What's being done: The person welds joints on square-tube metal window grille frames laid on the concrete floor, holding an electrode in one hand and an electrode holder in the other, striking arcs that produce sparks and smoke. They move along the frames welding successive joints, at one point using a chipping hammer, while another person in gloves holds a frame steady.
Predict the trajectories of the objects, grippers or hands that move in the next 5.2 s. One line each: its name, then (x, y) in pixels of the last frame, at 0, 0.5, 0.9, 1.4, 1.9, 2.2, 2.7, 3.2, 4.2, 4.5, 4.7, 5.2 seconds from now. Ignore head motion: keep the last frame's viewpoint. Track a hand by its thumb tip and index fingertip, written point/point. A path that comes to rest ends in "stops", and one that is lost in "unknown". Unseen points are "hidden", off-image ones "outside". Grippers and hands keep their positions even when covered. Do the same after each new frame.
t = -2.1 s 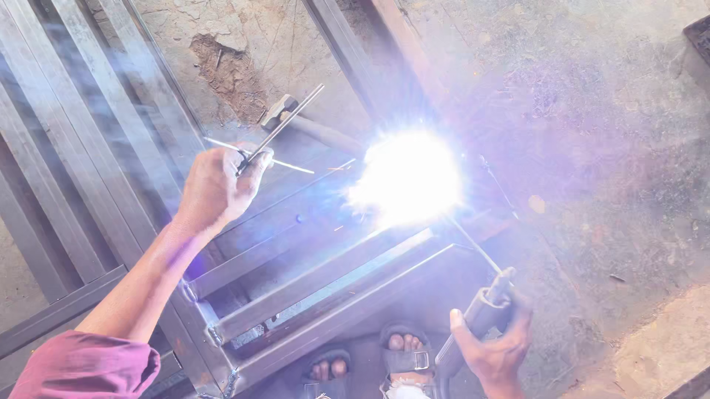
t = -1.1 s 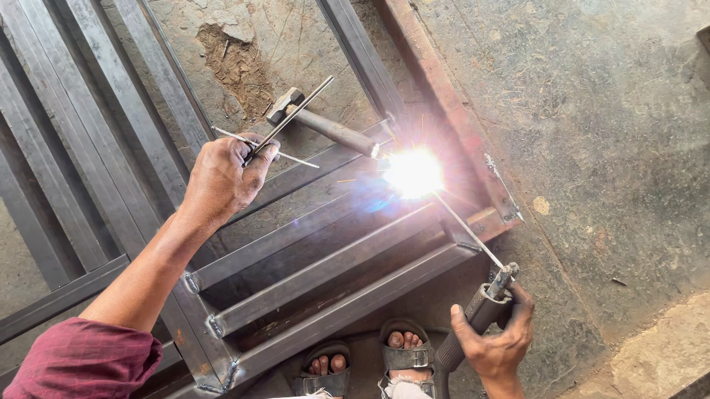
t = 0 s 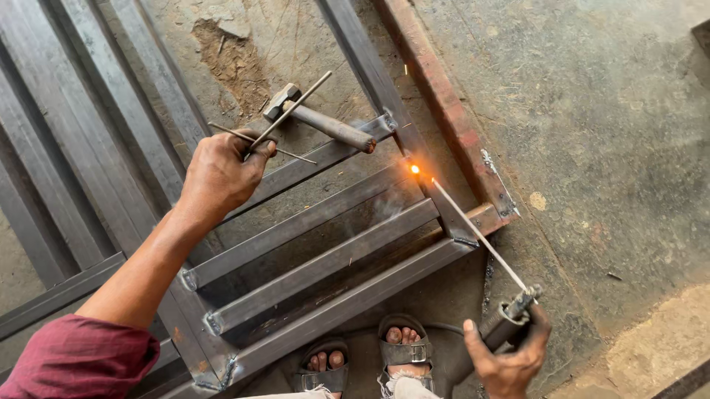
black electrode holder with electrode: (500, 330) (498, 342) (499, 342) (503, 345) (498, 342) (498, 342) (501, 344) (501, 342) (504, 345) (502, 344) (503, 346) (510, 349)
left hand: (271, 146)/(268, 153) (262, 145)/(259, 148) (263, 150)/(255, 165) (264, 145)/(261, 149) (265, 147)/(255, 155) (265, 148)/(259, 150) (265, 144)/(261, 149) (266, 148)/(262, 151) (268, 146)/(257, 156) (270, 147)/(264, 153) (272, 145)/(270, 146) (268, 145)/(266, 150)
right hand: (471, 322)/(525, 301) (469, 337)/(523, 317) (469, 337)/(522, 316) (473, 340)/(527, 321) (469, 339)/(520, 314) (469, 338)/(520, 315) (472, 340)/(525, 320) (470, 338)/(523, 316) (472, 341)/(525, 319) (474, 341)/(533, 318) (475, 344)/(526, 318) (476, 343)/(533, 322)

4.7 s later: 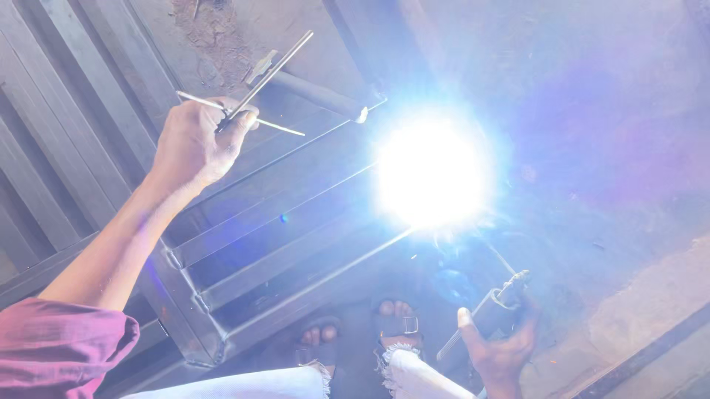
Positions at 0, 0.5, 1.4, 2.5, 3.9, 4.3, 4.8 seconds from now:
black electrode holder with electrode: (490, 315) (497, 317) (494, 315) (495, 316) (500, 318) (497, 317) (508, 321)
left hand: (256, 116)/(254, 117) (251, 116)/(249, 122) (250, 119)/(250, 121) (253, 117)/(252, 125) (251, 117)/(254, 121) (254, 121)/(248, 140) (253, 121)/(251, 131)
right hand: (463, 313)/(513, 287) (464, 312)/(520, 291) (463, 310)/(515, 289) (464, 312)/(517, 290) (470, 312)/(522, 292) (467, 311)/(519, 292) (477, 313)/(533, 298)

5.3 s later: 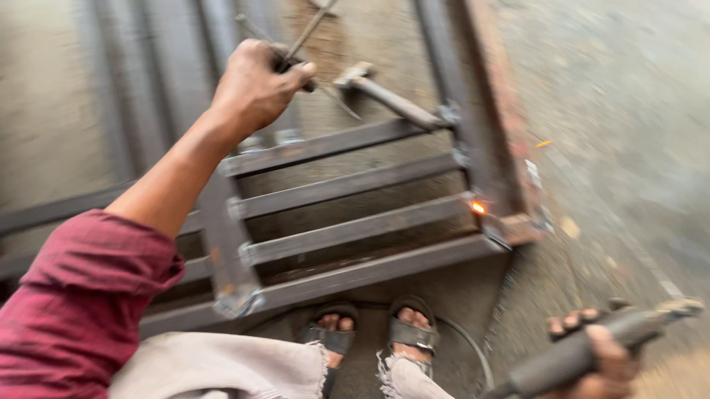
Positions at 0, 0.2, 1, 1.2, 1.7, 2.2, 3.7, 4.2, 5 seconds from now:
black electrode holder with electrode: (582, 352) (578, 266) (447, 175) (456, 175) (501, 186) (491, 297) (303, 280) (320, 284) (323, 278)
pair of thin welding rods: (288, 59) (212, 79) (28, 264) (0, 217) (28, 188) (118, 167) (226, 289) (271, 288) (278, 276)
left hand: (313, 67)/(305, 84) (234, 89)/(219, 111) (48, 260)/(46, 262) (20, 217)/(13, 224) (44, 193)/(51, 189) (124, 169)/(129, 175) (215, 301)/(232, 303) (263, 303)/(277, 299) (270, 292)/(285, 297)
right hand: (595, 334)/(616, 311) (604, 241)/(597, 221) (446, 147)/(446, 141) (452, 147)/(455, 133) (490, 153)/(502, 140) (474, 247)/(496, 235) (282, 283)/(324, 245) (295, 287)/(339, 250) (301, 281)/(341, 243)

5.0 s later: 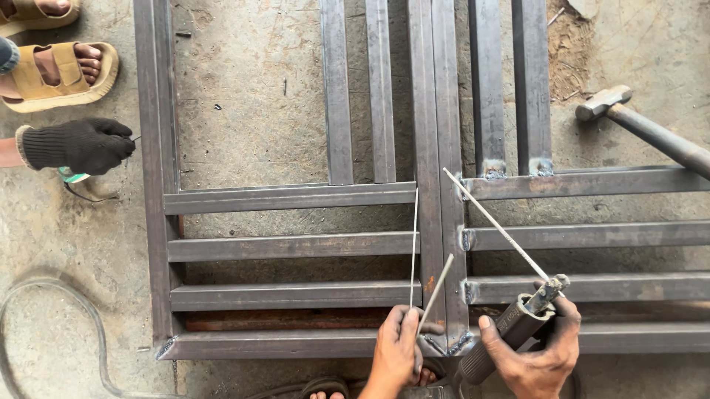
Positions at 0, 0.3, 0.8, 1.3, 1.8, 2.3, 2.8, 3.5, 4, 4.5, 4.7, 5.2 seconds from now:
black electrode holder with electrode: (517, 325) (521, 327) (533, 331) (509, 331) (505, 331) (510, 331) (502, 329) (501, 329) (506, 331) (506, 325) (503, 330) (501, 329)
pair of thin welding rods: (419, 293) (446, 293) (432, 294) (437, 293) stops
left hand: (414, 310)/(423, 317) (433, 308)/(453, 331) (424, 314)/(436, 322) (429, 312)/(441, 320) stops
right hand: (483, 320)/(545, 290) (487, 321)/(546, 290) (499, 324)/(563, 295) (473, 329)/(536, 294) (470, 328)/(531, 289) (474, 328)/(531, 287) (470, 327)/(526, 287) (470, 330)/(524, 283) (477, 330)/(536, 296) (471, 329)/(525, 288) stops

